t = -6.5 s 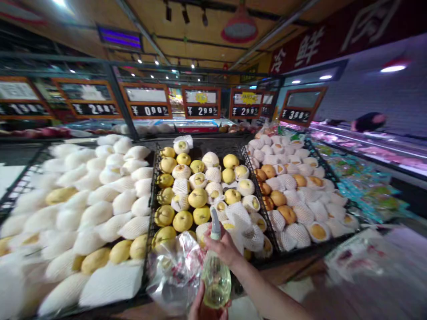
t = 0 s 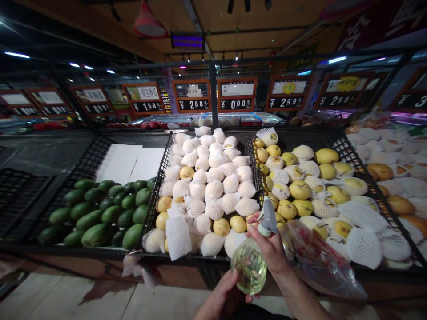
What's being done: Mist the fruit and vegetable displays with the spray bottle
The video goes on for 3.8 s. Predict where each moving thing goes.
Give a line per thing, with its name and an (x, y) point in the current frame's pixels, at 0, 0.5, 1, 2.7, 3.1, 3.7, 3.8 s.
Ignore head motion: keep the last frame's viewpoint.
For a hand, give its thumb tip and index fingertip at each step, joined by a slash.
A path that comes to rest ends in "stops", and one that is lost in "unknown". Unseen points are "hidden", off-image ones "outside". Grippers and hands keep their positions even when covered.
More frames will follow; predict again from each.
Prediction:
clear yellowish spray bottle with grey nozzle: (254, 256) (213, 274) (203, 280) outside (244, 307) outside outside
left hand: (237, 268)/(254, 269) (204, 298)/(222, 289) (199, 309)/(217, 291) unknown
right hand: (251, 224)/(254, 218) (190, 253)/(194, 242) (174, 271)/(178, 254) outside/(131, 310) (222, 270)/(224, 258) (313, 277)/(310, 267) (308, 275)/(305, 266)

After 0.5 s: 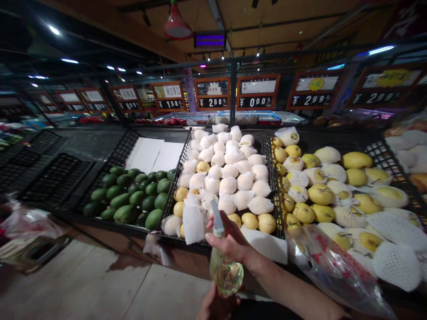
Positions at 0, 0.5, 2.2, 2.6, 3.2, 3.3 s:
clear yellowish spray bottle with grey nozzle: (225, 260) (216, 264) (185, 310) (253, 295) outside outside
left hand: (215, 279)/(232, 276) (211, 289)/(227, 277) unknown
right hand: (206, 236)/(210, 228) (191, 249)/(195, 236) (144, 306)/(155, 275) (234, 257)/(236, 248) (329, 281)/(326, 272) (323, 278)/(320, 270)

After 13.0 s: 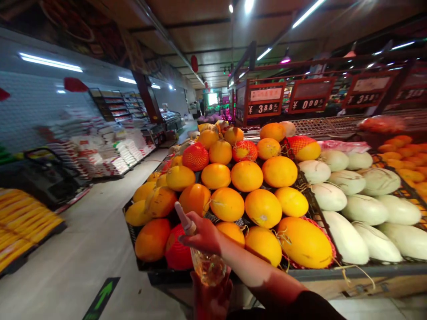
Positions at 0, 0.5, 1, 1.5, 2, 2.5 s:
clear yellowish spray bottle with grey nozzle: (204, 253) (284, 259) (299, 266) (216, 265) (214, 271) (307, 277)
right hand: (180, 242)/(184, 228) (278, 226)/(279, 218) (294, 229)/(294, 218) (192, 253)/(192, 237) (189, 257)/(192, 243) (296, 239)/(299, 232)

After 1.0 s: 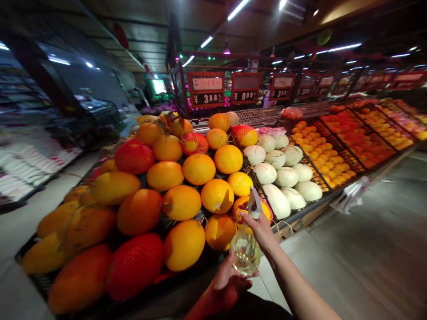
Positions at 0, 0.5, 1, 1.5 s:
clear yellowish spray bottle with grey nozzle: (247, 240) (172, 276) (170, 283) (253, 245)
left hand: (231, 248)/(247, 250) (172, 296)/(187, 281) (173, 301)/(186, 287) (240, 254)/(255, 258)
right hand: (239, 211)/(240, 200) (134, 281)/(134, 260) (130, 287)/(135, 267) (243, 218)/(245, 211)

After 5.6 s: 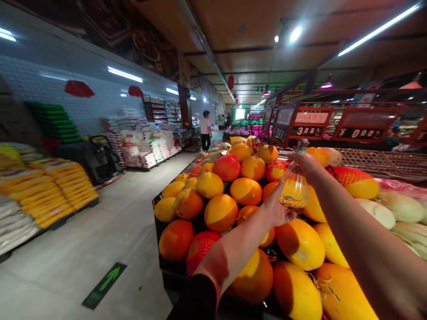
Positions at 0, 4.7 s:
clear yellowish spray bottle with grey nozzle: (295, 182) outside

